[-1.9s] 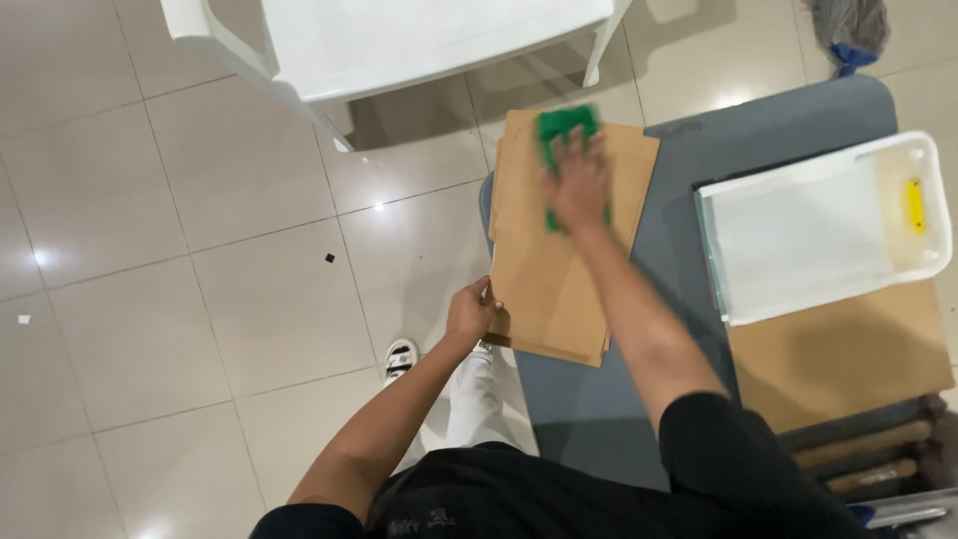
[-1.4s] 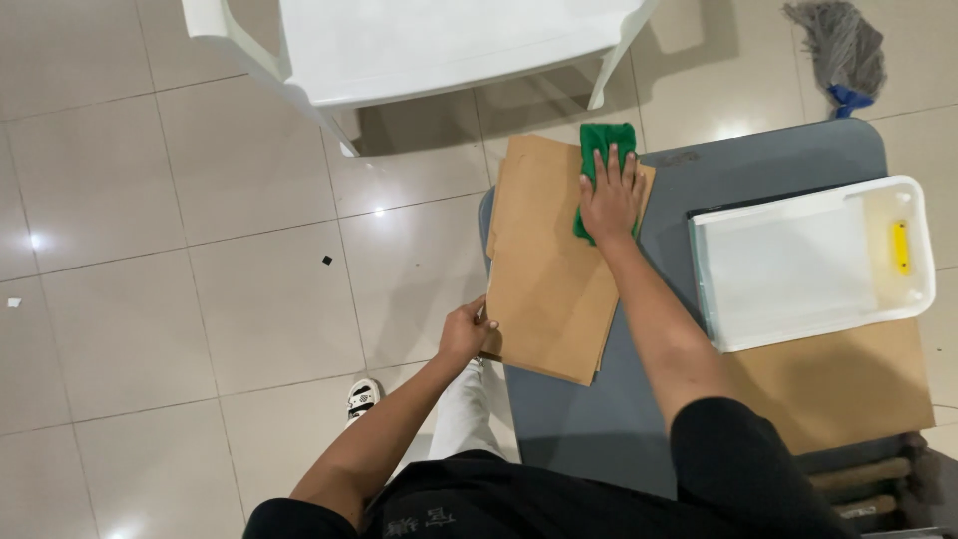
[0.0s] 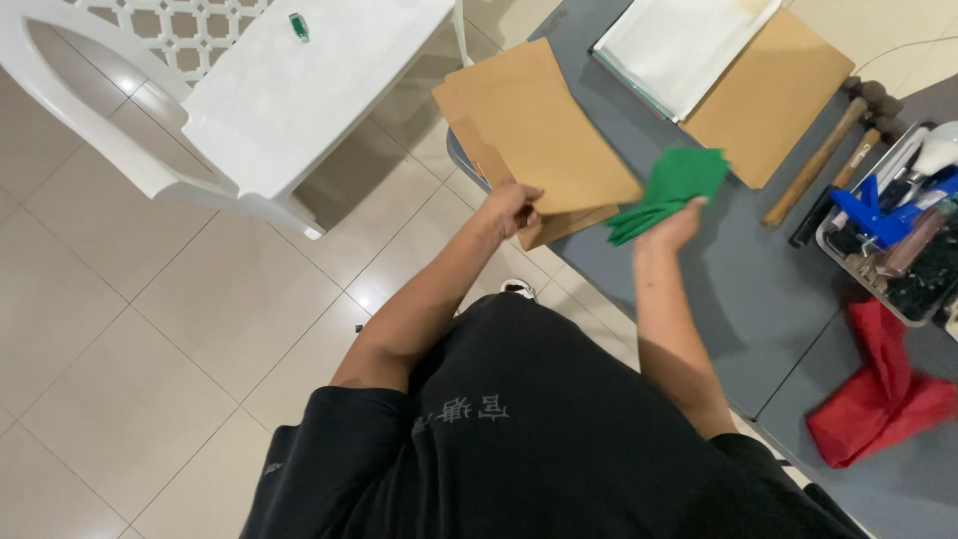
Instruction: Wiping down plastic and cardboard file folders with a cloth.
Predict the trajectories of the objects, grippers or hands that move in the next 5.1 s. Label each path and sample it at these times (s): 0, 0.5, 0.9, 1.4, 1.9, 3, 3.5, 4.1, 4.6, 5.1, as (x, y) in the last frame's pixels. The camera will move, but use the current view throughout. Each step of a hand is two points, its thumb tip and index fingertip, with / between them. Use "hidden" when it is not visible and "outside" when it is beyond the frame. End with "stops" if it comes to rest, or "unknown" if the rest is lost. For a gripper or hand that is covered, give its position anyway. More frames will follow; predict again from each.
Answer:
green cloth: (674, 190) (690, 114) (578, 82) (521, 167) (508, 175) (644, 92) (635, 115) (523, 160) (478, 74) (502, 124)
brown cardboard folder: (539, 132) (639, 150) (614, 124) (549, 162) (545, 165) (544, 142) (547, 124) (497, 119) (506, 89) (519, 89)
left hand: (541, 188)/(540, 179) (570, 208)/(565, 202) (561, 172)/(556, 152) (503, 213)/(504, 212) (502, 220)/(498, 216) (537, 216)/(537, 215) (537, 169)/(527, 168) (426, 169)/(404, 142) (421, 147)/(405, 110) (442, 145)/(430, 104)
right hand: (707, 195)/(691, 168) (758, 91)/(729, 98) (574, 42)/(580, 55) (513, 196)/(505, 171) (506, 200)/(495, 171) (673, 83)/(648, 84) (665, 114)/(645, 103) (515, 184)/(513, 159) (470, 82)/(477, 66) (492, 140)/(505, 118)

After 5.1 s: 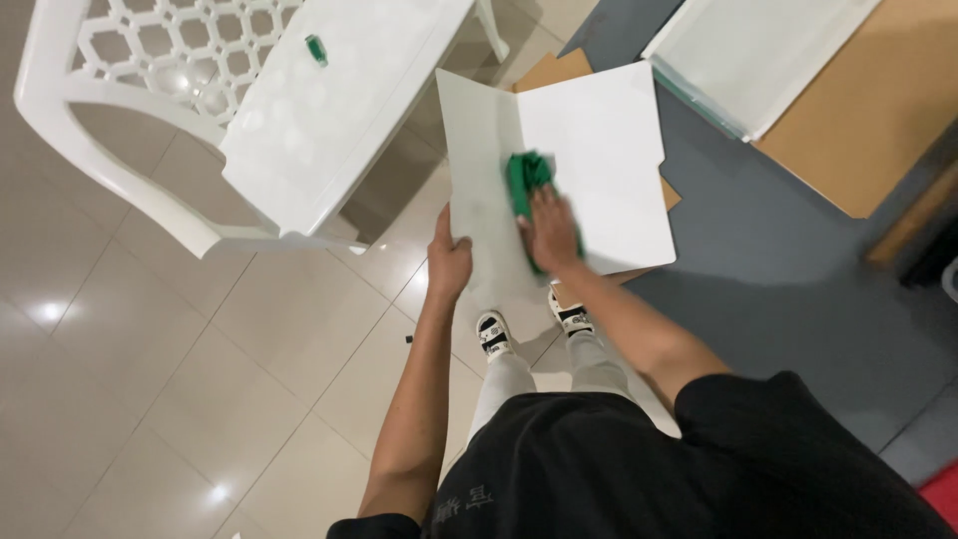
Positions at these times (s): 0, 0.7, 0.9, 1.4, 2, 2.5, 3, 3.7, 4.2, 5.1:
green cloth: (533, 198) (632, 309) (633, 321) (632, 321) (707, 344) (715, 311) (756, 249) (757, 249) (793, 264) (546, 114)
brown cardboard folder: (546, 177) (579, 199) (580, 211) (741, 157) (769, 173) (805, 176) (816, 127) (817, 117) (803, 127) (817, 21)
brown cardboard folder: (546, 70) (546, 70) (546, 70) (546, 70) (546, 70) (546, 70) (546, 70) (546, 70) (546, 70) (536, 148)
left hand: (463, 240)/(450, 199) (546, 245)/(510, 218) (533, 259)/(524, 237) (690, 295)/(714, 249) (639, 228)/(619, 198) (696, 206)/(691, 193) (716, 166)/(709, 154) (719, 176)/(711, 150) (713, 197)/(695, 164) (492, 154)/(491, 127)
right hand: (522, 215)/(536, 190) (621, 276)/(622, 261) (628, 286)/(640, 283) (710, 257)/(675, 232) (754, 283)/(756, 265) (771, 280)/(773, 275) (806, 218)/(815, 227) (802, 238)/(818, 229) (830, 254)/(838, 248) (526, 139)/(533, 107)

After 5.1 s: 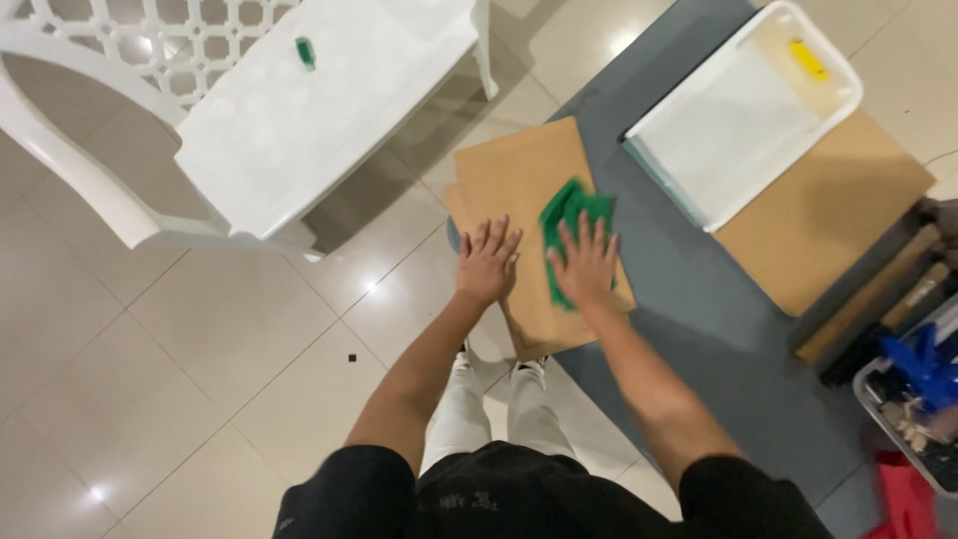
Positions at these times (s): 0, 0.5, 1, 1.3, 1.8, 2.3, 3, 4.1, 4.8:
green cloth: (575, 232) (586, 276) (528, 223) (540, 244) (598, 188) (582, 230) (626, 305) (641, 261) (571, 200)
brown cardboard folder: (542, 237) (546, 255) (552, 265) (552, 265) (552, 265) (552, 265) (556, 278) (564, 292) (522, 272)
left hand: (513, 258)/(517, 229) (513, 239)/(498, 209) (503, 244)/(491, 214) (501, 244)/(490, 216) (498, 247)/(487, 220) (498, 245)/(485, 218) (499, 250)/(487, 223) (515, 294)/(513, 256) (461, 308)/(454, 289)
right hand: (550, 251)/(562, 220) (569, 294)/(576, 266) (512, 255)/(514, 226) (526, 270)/(530, 244) (570, 212)/(578, 184) (562, 254)/(574, 225) (604, 327)/(612, 301) (657, 258)/(668, 237) (552, 217)/(583, 196)

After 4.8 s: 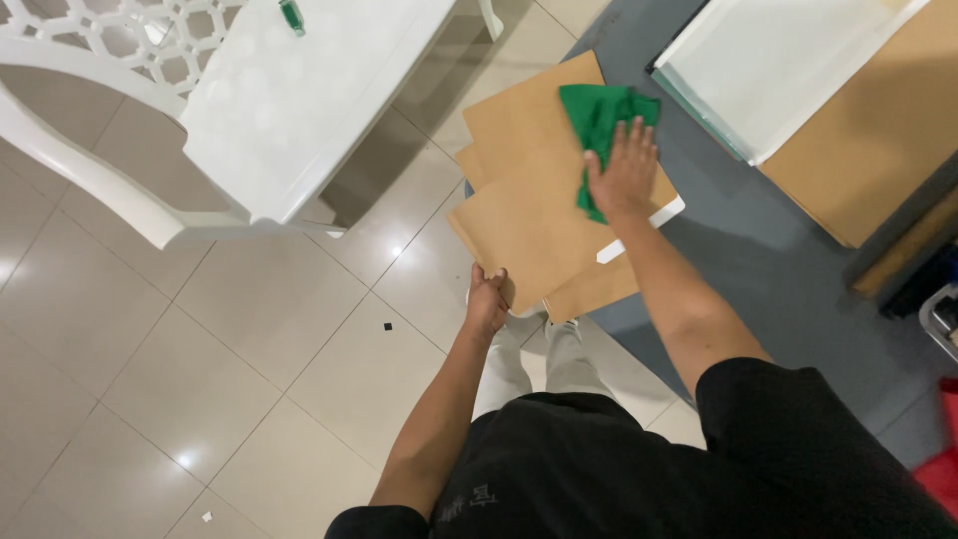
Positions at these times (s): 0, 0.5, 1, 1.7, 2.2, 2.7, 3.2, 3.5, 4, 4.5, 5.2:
green cloth: (606, 132) (599, 143) (574, 232) (784, 393) (749, 366) (789, 346) (805, 269) (786, 323) (697, 352) (664, 255) (661, 246)
brown cardboard folder: (561, 222) (553, 217) (579, 225) (739, 338) (763, 278) (911, 225) (877, 150) (849, 215) (771, 226) (689, 219) (625, 289)
left hand: (502, 270)/(493, 252) (496, 265)/(488, 248) (519, 278)/(512, 255) (635, 369)/(689, 369) (654, 275)/(659, 260) (755, 232)/(761, 209) (727, 191)/(720, 167) (730, 210)/(714, 209) (660, 262)/(654, 260) (628, 281)/(617, 282) (618, 262)/(598, 271)
right hand: (586, 156)/(619, 125) (591, 165)/(610, 131) (565, 246)/(590, 222) (764, 378)/(760, 350) (760, 332)/(755, 328) (806, 327)/(809, 315) (810, 248)/(815, 252) (800, 310)/(801, 304) (704, 336)/(700, 320) (641, 249)/(647, 224) (638, 239)/(647, 217)

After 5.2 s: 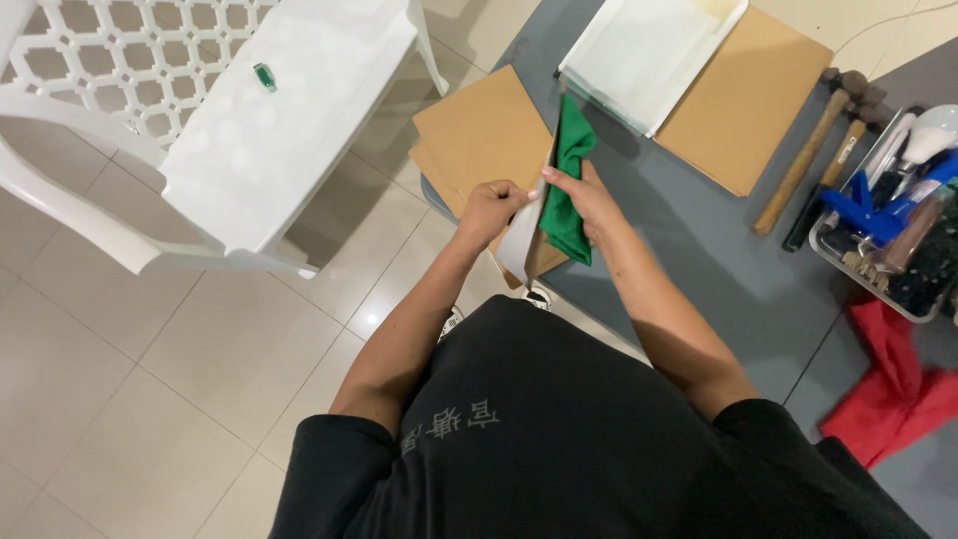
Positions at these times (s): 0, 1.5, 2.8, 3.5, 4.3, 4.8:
green cloth: (567, 180) (473, 185) (536, 265) (609, 204) (664, 263) (725, 235)
brown cardboard folder: (539, 202) (496, 154) (534, 168) (518, 173) (660, 143) (715, 142)
left hand: (536, 192)/(524, 206) (394, 202)/(380, 184) (561, 199)/(546, 167) (503, 217)/(467, 180) (579, 189)/(567, 180) (645, 165)/(642, 159)
right hand: (545, 167)/(557, 165) (477, 207)/(474, 174) (524, 225)/(538, 193) (625, 201)/(618, 201) (672, 219)/(680, 205) (725, 217)/(750, 212)

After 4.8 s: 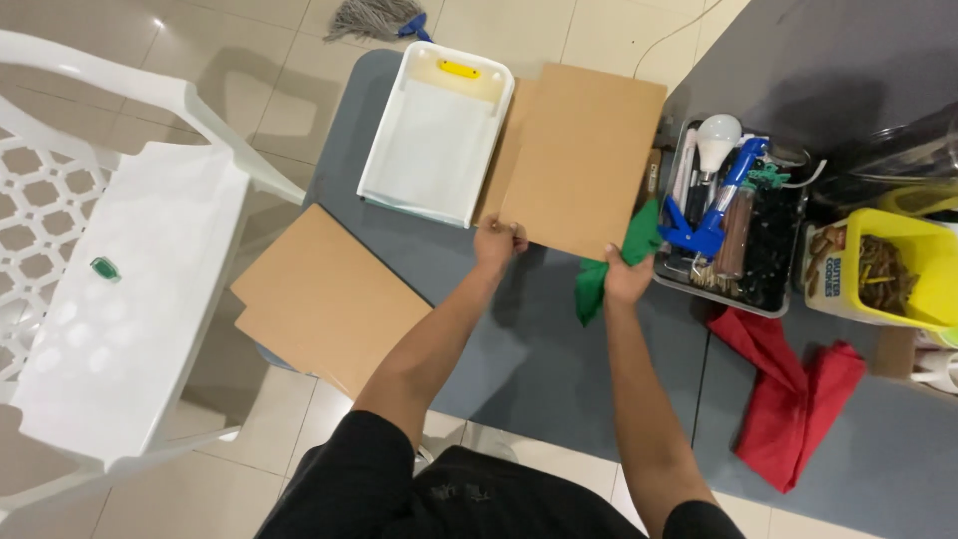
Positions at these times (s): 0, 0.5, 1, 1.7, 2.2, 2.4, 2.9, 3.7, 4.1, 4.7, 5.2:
green cloth: (617, 262) (607, 231) (611, 226) (442, 262) (371, 270) (346, 238) (391, 305) (388, 268) (386, 275) (358, 290) (391, 324)
brown cardboard folder: (584, 160) (564, 145) (562, 142) (548, 108) stops
brown cardboard folder: (329, 296) (329, 296) (329, 296) (329, 296) (315, 252) (296, 236) (339, 266) (364, 274) (365, 275) (365, 275) (402, 287)
left hand: (516, 221)/(513, 214) (510, 203)/(494, 200) (520, 209)/(504, 197) (343, 290)/(323, 278) (260, 260)/(243, 252) (252, 253)/(237, 245) (287, 238)/(261, 217) (308, 274)/(278, 253) (297, 272)/(279, 254) (305, 271)/(286, 253) (353, 327)/(358, 330)
right hand: (608, 245)/(630, 231) (598, 214)/(617, 208) (599, 208)/(622, 210) (438, 267)/(451, 253) (351, 286)/(367, 249) (326, 246)/(351, 214) (371, 311)/(397, 281) (364, 267)/(393, 244) (364, 278)/(383, 252) (337, 310)/(347, 277) (372, 339)/(374, 303)

